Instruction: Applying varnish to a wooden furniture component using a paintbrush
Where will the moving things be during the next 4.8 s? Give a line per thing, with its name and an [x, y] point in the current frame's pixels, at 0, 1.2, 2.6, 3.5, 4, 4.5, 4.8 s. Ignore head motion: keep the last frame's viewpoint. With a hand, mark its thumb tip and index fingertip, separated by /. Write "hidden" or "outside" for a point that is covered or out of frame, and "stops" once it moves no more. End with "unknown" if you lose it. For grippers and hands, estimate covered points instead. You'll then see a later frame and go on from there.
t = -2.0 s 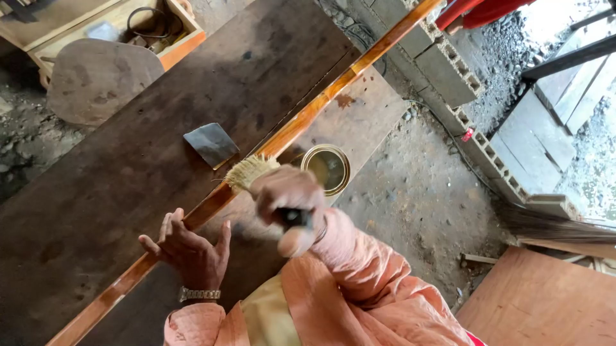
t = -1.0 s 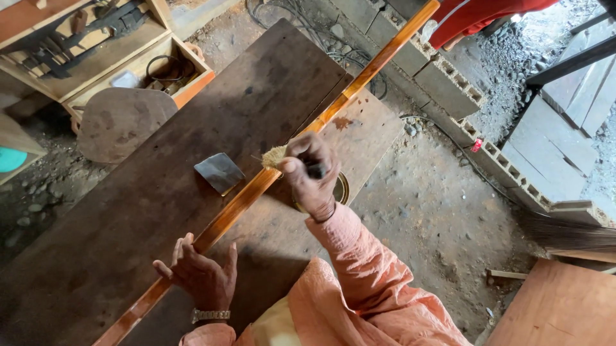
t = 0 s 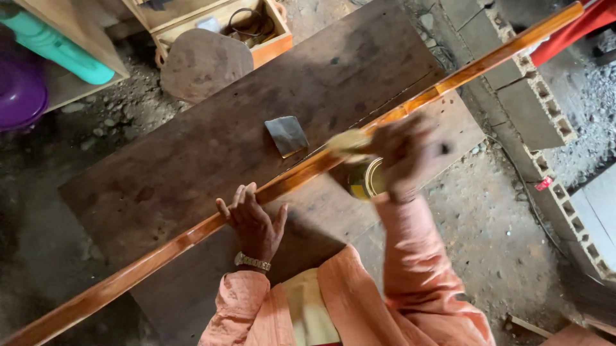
paintbrush with yellow and black handle: [380, 145] [403, 140] [354, 163] [222, 238] [221, 233] [242, 218] [225, 214]
long shaped wooden furniture board: [332, 156] [346, 151] [310, 168] [292, 174] [304, 165] stops
left hand: [285, 203]/[252, 185] [286, 204]/[252, 186] [280, 210]/[249, 183] [261, 233]/[224, 204] [263, 246]/[228, 207] [242, 241]/[218, 210] [240, 244]/[212, 210]
right hand: [417, 132]/[391, 145] [485, 139]/[437, 156] [424, 165]/[387, 171] [202, 270]/[226, 257] [194, 270]/[217, 247] [213, 269]/[233, 238] [234, 197]/[243, 211]

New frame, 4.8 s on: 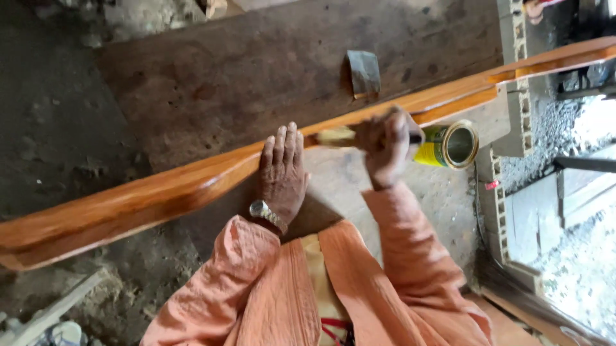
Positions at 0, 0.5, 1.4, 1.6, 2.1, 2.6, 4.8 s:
paintbrush with yellow and black handle: [364, 137] [350, 139] [390, 126] [362, 144] [444, 133] [518, 123] [396, 102]
long shaped wooden furniture board: [419, 106] [419, 109] [419, 107] [421, 111] [421, 112] [417, 110] [387, 127]
left hand: [307, 175]/[299, 132] [300, 182]/[283, 135] [291, 180]/[276, 131] [290, 180]/[277, 131] [287, 182]/[281, 132] [287, 179]/[283, 132] [285, 132]/[276, 109]
right hand: [398, 121]/[376, 140] [333, 156]/[340, 164] [446, 127]/[408, 138] [414, 135]/[376, 150] [409, 152]/[395, 157] [572, 121]/[532, 127] [402, 98]/[396, 91]

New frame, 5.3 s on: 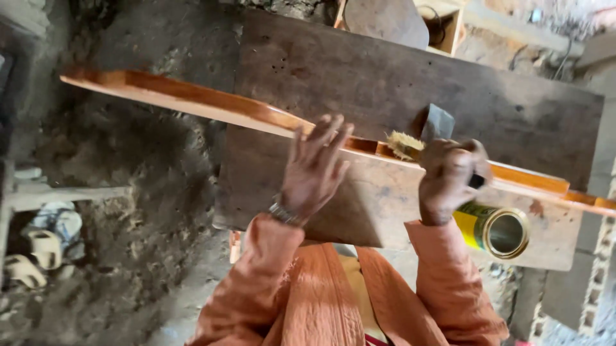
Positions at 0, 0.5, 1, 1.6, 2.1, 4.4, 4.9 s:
paintbrush with yellow and black handle: [431, 160] [380, 135] [401, 145] [380, 130] [383, 126] [409, 160] [369, 147]
long shaped wooden furniture board: [462, 171] [445, 145] [429, 127] [440, 124] [452, 117] [458, 152] [435, 148]
left hand: [343, 159]/[345, 125] [212, 85]/[195, 46] [232, 86]/[201, 36] [227, 61]/[206, 28] [229, 59]/[210, 28] [231, 60]/[216, 34] [225, 59]/[209, 32]
right hand: [463, 151]/[437, 172] [412, 119]/[395, 139] [387, 137]/[387, 143] [398, 126]/[386, 142] [427, 130]/[398, 144] [416, 155]/[408, 171] [419, 136]/[390, 159]

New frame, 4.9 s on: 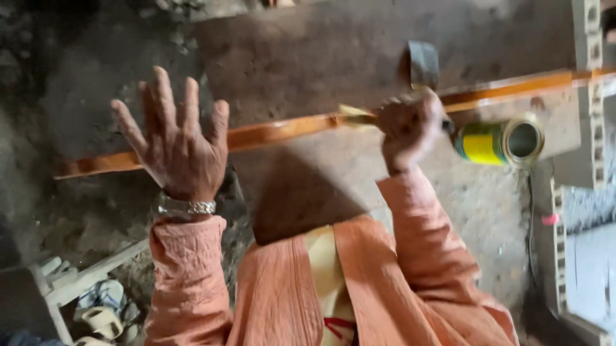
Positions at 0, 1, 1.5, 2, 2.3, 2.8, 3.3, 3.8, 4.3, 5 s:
paintbrush with yellow and black handle: [387, 119] [363, 124] [361, 124] [365, 122] [360, 122] [386, 113] [360, 125] [355, 122] [341, 128] [308, 132]
long shaped wooden furniture board: [457, 99] [442, 106] [445, 100] [457, 99] [458, 102] [463, 96] [450, 101] [442, 103] [407, 120] [439, 110]
right hand: [435, 92]/[410, 122] [428, 102]/[397, 133] [427, 105]/[393, 131] [436, 97]/[403, 127] [432, 94]/[394, 118] [446, 85]/[414, 112] [429, 96]/[394, 121] [422, 95]/[390, 122] [414, 101]/[389, 128] [383, 104]/[356, 128]

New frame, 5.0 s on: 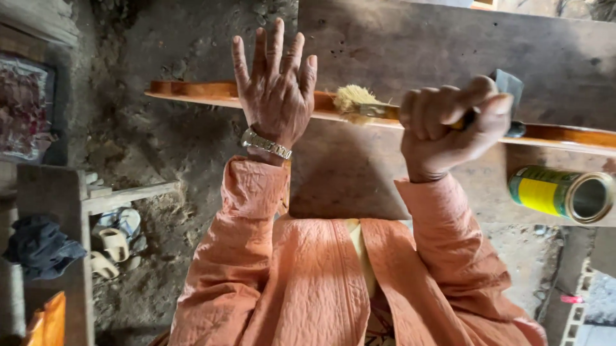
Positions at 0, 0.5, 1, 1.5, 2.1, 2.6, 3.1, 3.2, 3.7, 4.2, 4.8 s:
paintbrush with yellow and black handle: [409, 114] [440, 123] [339, 114] [422, 122] [255, 87] [327, 90] [317, 103] [320, 103] [184, 79] [127, 100] [110, 82]
long shaped wooden furniture board: [529, 136] [488, 135] [464, 138] [474, 142] [444, 139] [441, 150] [426, 151] [451, 139] [346, 105] [308, 114] [304, 100]
left hand: [316, 59]/[301, 36] [230, 49]/[218, 21] [213, 69]/[220, 45] [214, 70]/[221, 45] [209, 69]/[218, 43] [212, 69]/[219, 43] [128, 111]/[122, 96] [142, 106]/[144, 93] [178, 83]/[180, 74] [146, 87]/[170, 87] [185, 80]/[196, 78]
right hand: [504, 103]/[456, 124] [554, 116]/[493, 126] [411, 96]/[369, 112] [504, 99]/[466, 138] [332, 60]/[270, 61] [390, 57]/[357, 42] [333, 85]/[335, 63] [339, 72]/[351, 83] [150, 40]/[154, 52] [90, 97]/[105, 101] [63, 42]/[87, 60]

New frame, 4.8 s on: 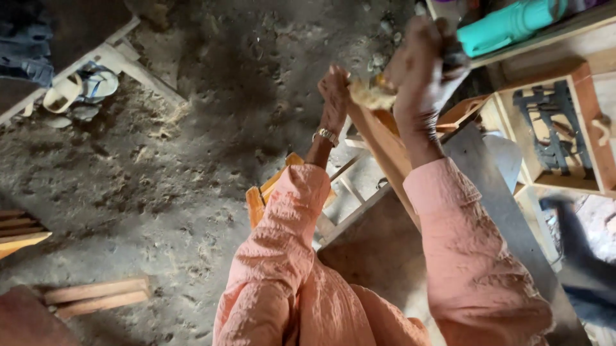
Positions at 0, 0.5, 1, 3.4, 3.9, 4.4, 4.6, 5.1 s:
paintbrush with yellow and black handle: [399, 82] [402, 105] [538, 277] outside outside outside outside outside
long shaped wooden furniture board: [404, 178] [418, 189] [495, 309] hidden hidden outside outside outside
left hand: [341, 73]/[348, 79] [329, 65]/[345, 69] [337, 76]/[333, 56] unknown
right hand: [418, 30]/[411, 56] [382, 65]/[399, 96] [611, 315]/[576, 312] outside outside outside outside outside

